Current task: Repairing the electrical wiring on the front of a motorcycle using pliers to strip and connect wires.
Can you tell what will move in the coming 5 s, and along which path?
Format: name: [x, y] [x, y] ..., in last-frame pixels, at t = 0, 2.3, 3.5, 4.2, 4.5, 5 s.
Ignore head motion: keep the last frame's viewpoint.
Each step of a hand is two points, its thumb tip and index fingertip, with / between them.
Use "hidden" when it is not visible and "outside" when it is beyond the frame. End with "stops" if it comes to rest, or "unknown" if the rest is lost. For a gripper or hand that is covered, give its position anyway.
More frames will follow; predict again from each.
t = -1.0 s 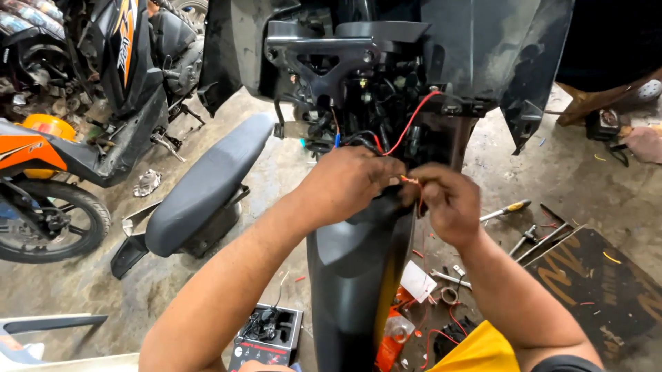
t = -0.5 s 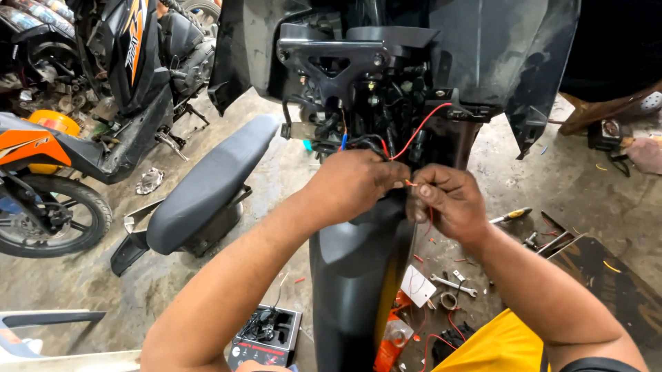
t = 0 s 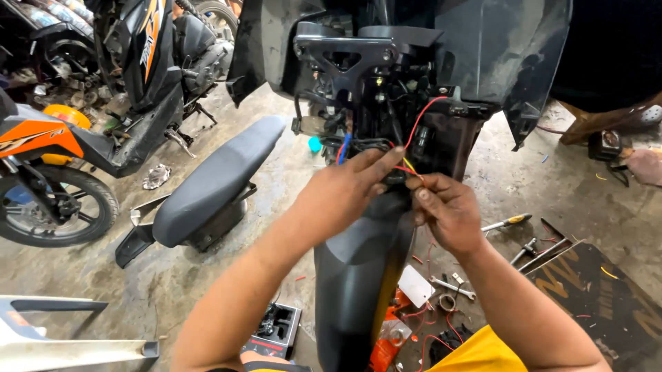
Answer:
yellow-handled pliers: hidden outside [424, 221] [424, 222] [426, 219] [434, 226]
spliced red and yellow wires: [415, 174] [400, 185] [398, 186] [393, 187] [395, 188] [400, 193]
left hand: [385, 188]/[404, 155] [397, 200]/[399, 193] [390, 207]/[390, 201] [386, 211]/[387, 207] [387, 212]/[388, 208] [388, 214]/[390, 214]
right hand: [420, 190]/[413, 185] outside [437, 264]/[431, 250] [434, 261]/[426, 251] [446, 263]/[427, 249] [446, 255]/[436, 249]

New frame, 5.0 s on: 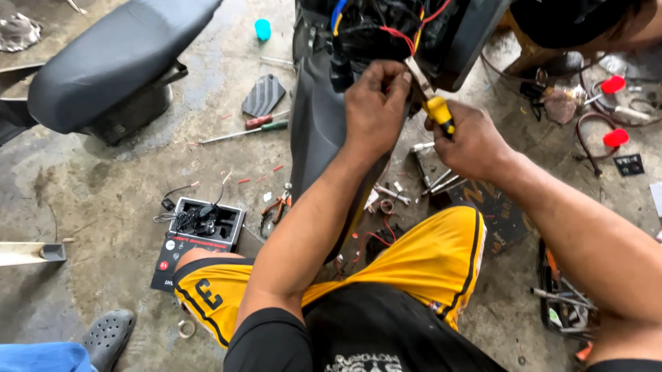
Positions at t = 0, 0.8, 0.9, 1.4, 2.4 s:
yellow-handled pliers: [433, 100] [460, 113] [487, 174] [494, 216] [518, 200]
spliced red and yellow wires: [413, 56] [408, 60] [407, 59] [401, 45] [398, 54]
left hand: [404, 73]/[404, 75] [407, 76]/[405, 69] [411, 73]/[403, 56] [407, 47]/[409, 53] [337, 249]/[312, 231]
right hand: [442, 129]/[432, 124] [467, 160]/[452, 134] [488, 210]/[471, 180] [486, 229]/[496, 226] [468, 208]/[463, 200]

